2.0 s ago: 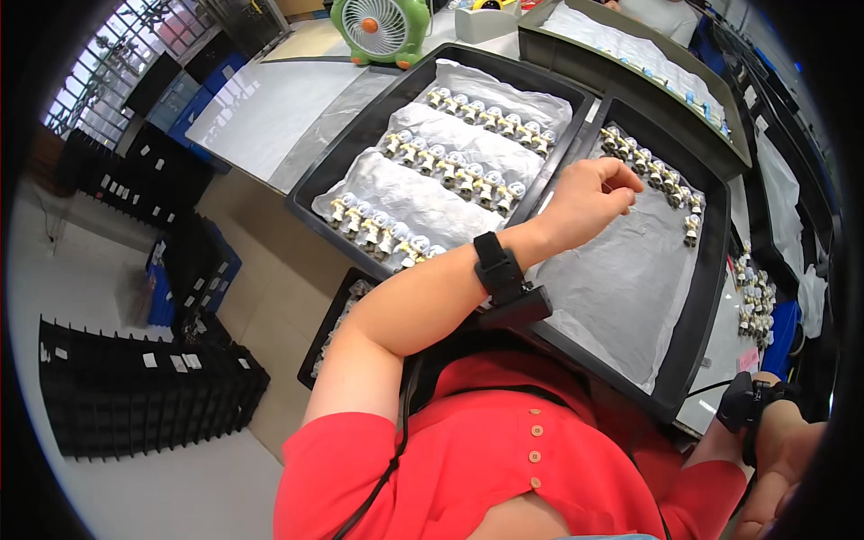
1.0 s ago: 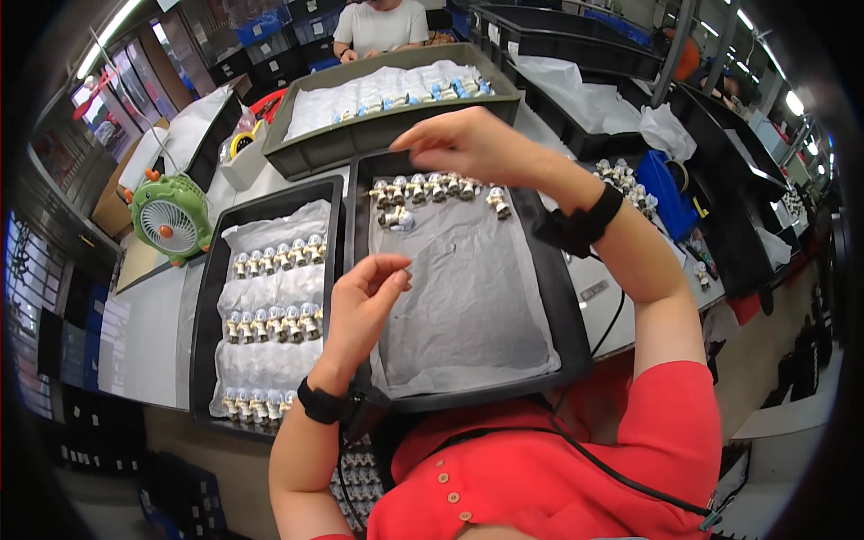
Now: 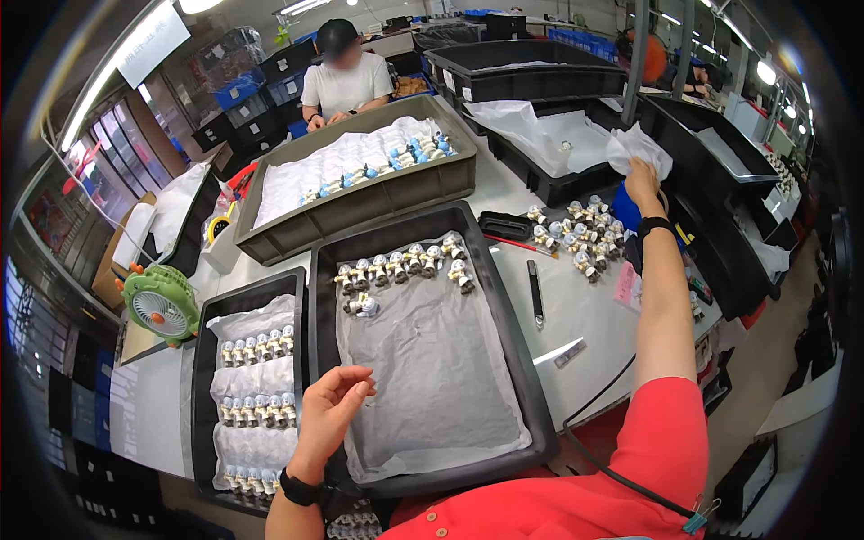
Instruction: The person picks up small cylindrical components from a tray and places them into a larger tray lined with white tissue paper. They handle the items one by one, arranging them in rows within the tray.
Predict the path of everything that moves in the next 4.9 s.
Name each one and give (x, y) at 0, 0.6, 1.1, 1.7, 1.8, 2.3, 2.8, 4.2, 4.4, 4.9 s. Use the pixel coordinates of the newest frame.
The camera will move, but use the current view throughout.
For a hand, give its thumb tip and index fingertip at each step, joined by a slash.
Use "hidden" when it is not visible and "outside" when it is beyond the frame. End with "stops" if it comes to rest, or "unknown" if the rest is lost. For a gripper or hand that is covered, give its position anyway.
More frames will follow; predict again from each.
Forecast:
white tissue paper sheet: (639, 148) (394, 129) (208, 505) (215, 448) (220, 461) (202, 480) (201, 439) (205, 468) (203, 482) (206, 458)
left hand: (365, 385)/(369, 372) (339, 368)/(301, 321) (266, 396)/(218, 367) (120, 485)/(115, 478) (158, 497)/(118, 469) (152, 433)/(161, 429) (161, 478)/(161, 481) (236, 537)/(227, 522) outside (264, 490)/(243, 445)
right hand: (632, 175)/(630, 162) (560, 101)/(513, 69) (331, 443)/(266, 368) (283, 318)/(276, 317) (276, 335)/(273, 333) (314, 319)/(290, 313) (310, 328)/(298, 332) (274, 323)/(278, 317) (272, 291)/(268, 272) (282, 325)/(278, 302)

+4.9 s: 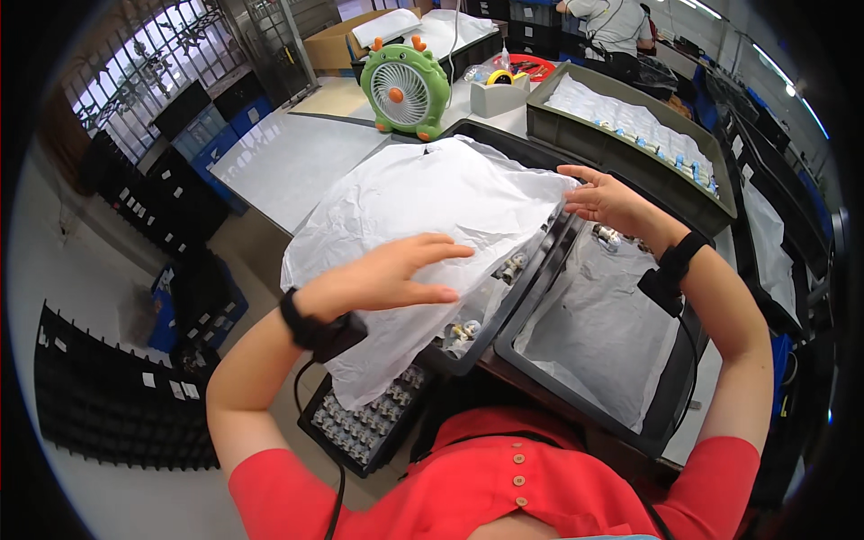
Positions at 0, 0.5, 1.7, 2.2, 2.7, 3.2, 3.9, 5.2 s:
white tissue paper sheet: (412, 229) (424, 231) (447, 272) (447, 262) (445, 263) (442, 270) hidden (441, 267)
left hand: (449, 302)/(465, 249) (474, 308)/(471, 266) (483, 193)/(478, 166) (457, 166)/(457, 157) (448, 155)/(448, 147) (492, 205)/(483, 171) unknown
right hand: (566, 195)/(560, 176) (567, 203)/(566, 163) (521, 230)/(528, 230) (527, 235)/(543, 247) (527, 235)/(543, 248) (527, 237)/(544, 249) (597, 174)/(587, 185) (495, 277)/(493, 257)

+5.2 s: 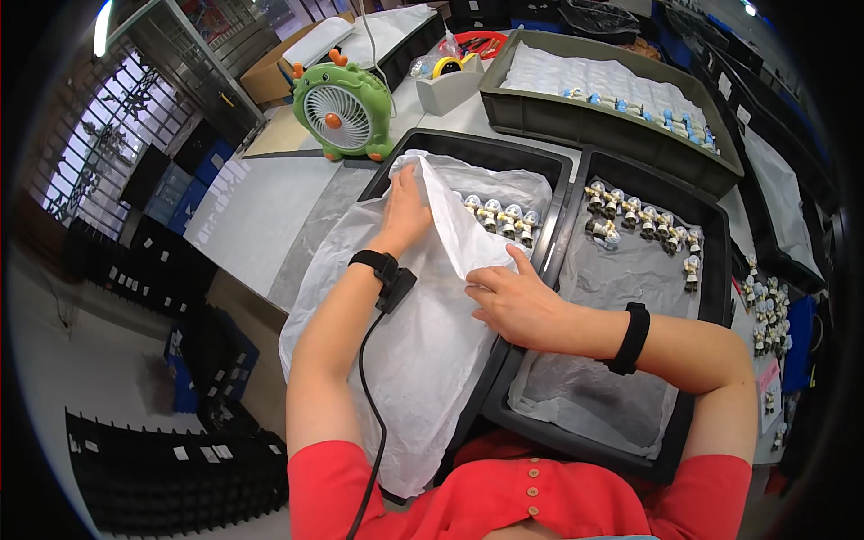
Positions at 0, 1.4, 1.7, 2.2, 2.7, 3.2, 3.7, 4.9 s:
white tissue paper sheet: (419, 310) (429, 297) (438, 295) (430, 292) (433, 306) (426, 303) (422, 306) (418, 309)
left hand: (437, 201)/(411, 162) (474, 203)/(473, 194) (480, 204)/(478, 191) (463, 210)/(469, 189) (472, 203)/(468, 174) (464, 202)/(443, 170) (462, 212)/(438, 176) (463, 226)/(436, 181)
right hand: (478, 317)/(472, 293) (684, 192)/(641, 185) (727, 394)/(699, 334) (727, 454)/(726, 415) (456, 171)/(451, 161) (517, 199)/(512, 182) (519, 196)/(514, 187) (509, 242)/(502, 204)

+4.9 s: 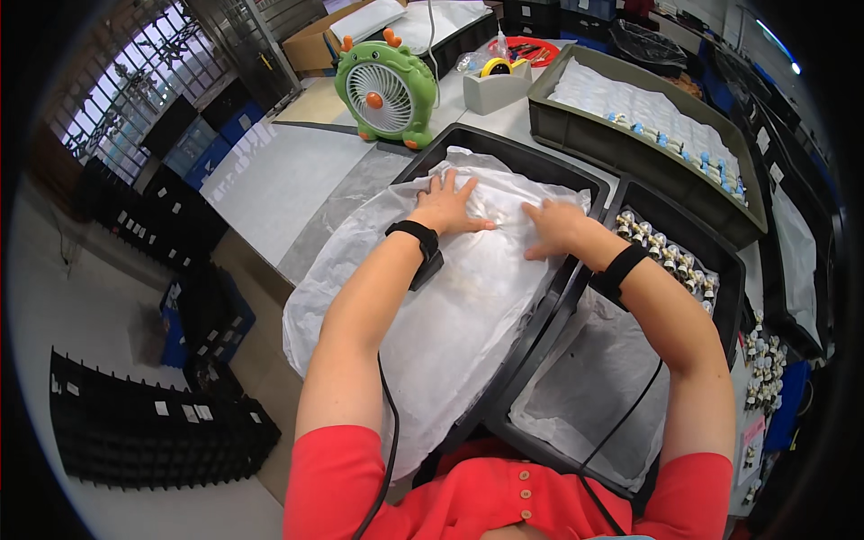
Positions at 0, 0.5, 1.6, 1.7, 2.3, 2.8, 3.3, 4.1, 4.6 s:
white tissue paper sheet: (432, 304) (436, 300) (434, 334) (434, 334) (434, 334) (434, 334) (434, 334) (402, 261) (416, 276)
left hand: (490, 230)/(471, 180) (489, 212)/(464, 172) (624, 444)/(634, 406) (627, 450)/(632, 411) (642, 424)/(645, 405) (624, 371)/(628, 359) (544, 328)/(552, 309) (475, 240)/(472, 228) (505, 255)/(480, 237)
right hand: (533, 254)/(532, 215) (551, 208)/(543, 164) (627, 272)/(625, 240) (626, 271)/(625, 241) (624, 269)/(622, 242) (624, 269)/(623, 240) (624, 272)/(623, 244) (625, 273)/(624, 244) (620, 270)/(622, 232)

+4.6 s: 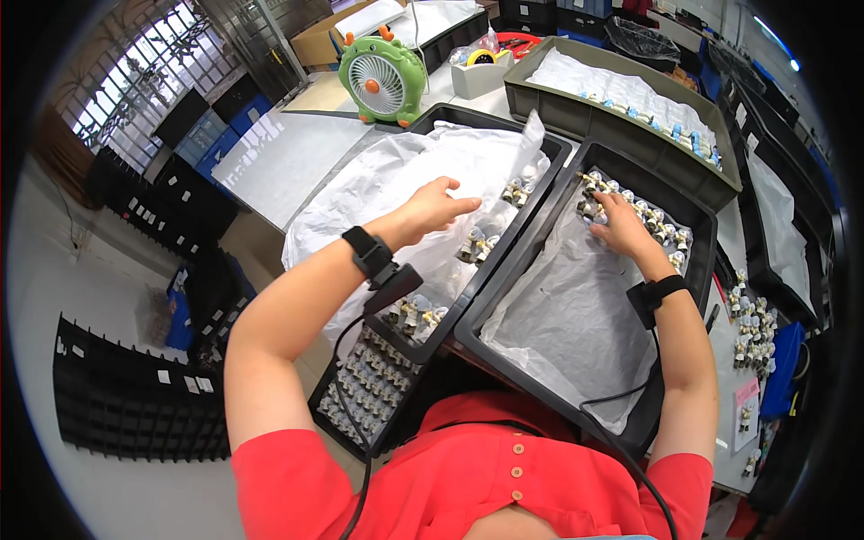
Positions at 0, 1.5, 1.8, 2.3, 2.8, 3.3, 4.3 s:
white tissue paper sheet: (398, 209) (391, 262) (393, 258) (414, 249) (411, 249) (414, 242) (402, 230)
left hand: (478, 201)/(460, 192) (287, 255)/(283, 248) (373, 172)/(369, 159) (475, 189)/(461, 160) (475, 188)/(457, 153) (477, 178)/(459, 152) (627, 288)/(636, 256)
right hand: (595, 228)/(596, 195) (526, 187)/(534, 183) (528, 174)/(534, 160) (507, 218)/(515, 202) (508, 228)/(517, 193) (505, 224)/(530, 193) (593, 222)/(596, 201)

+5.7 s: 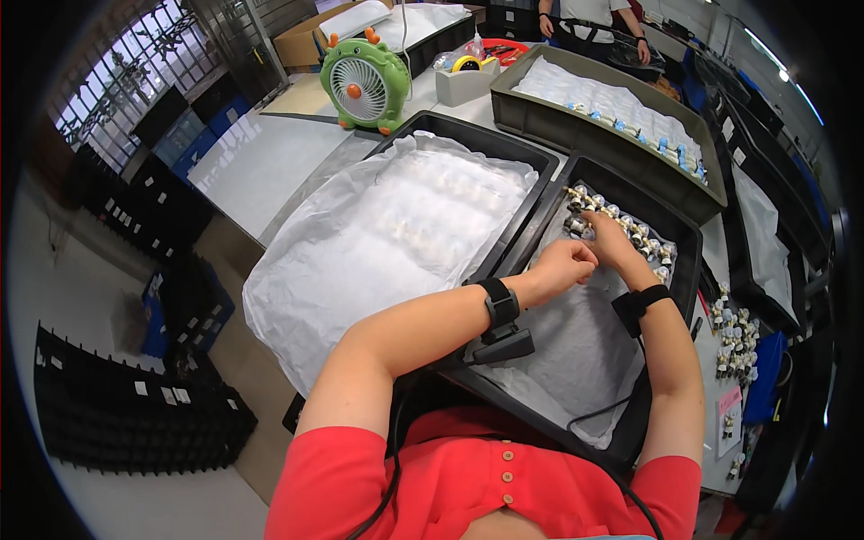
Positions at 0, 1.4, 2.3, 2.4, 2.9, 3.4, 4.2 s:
small white and gold astronaut-like component: (579, 227) (579, 227) (579, 227) (579, 227) (572, 230) (556, 219) (536, 221)
left hand: (594, 267)/(594, 264) (574, 254)/(576, 249) (488, 283)/(495, 261) (483, 283)/(489, 263) (559, 307)/(565, 284) (551, 250)/(527, 221) (542, 232)/(539, 206)
right hand: (582, 243)/(585, 214) (579, 244)/(583, 216) (578, 243)/(580, 216) (579, 243)/(581, 215) (582, 243)/(580, 220) (559, 231)/(557, 204) (548, 230)/(547, 194)

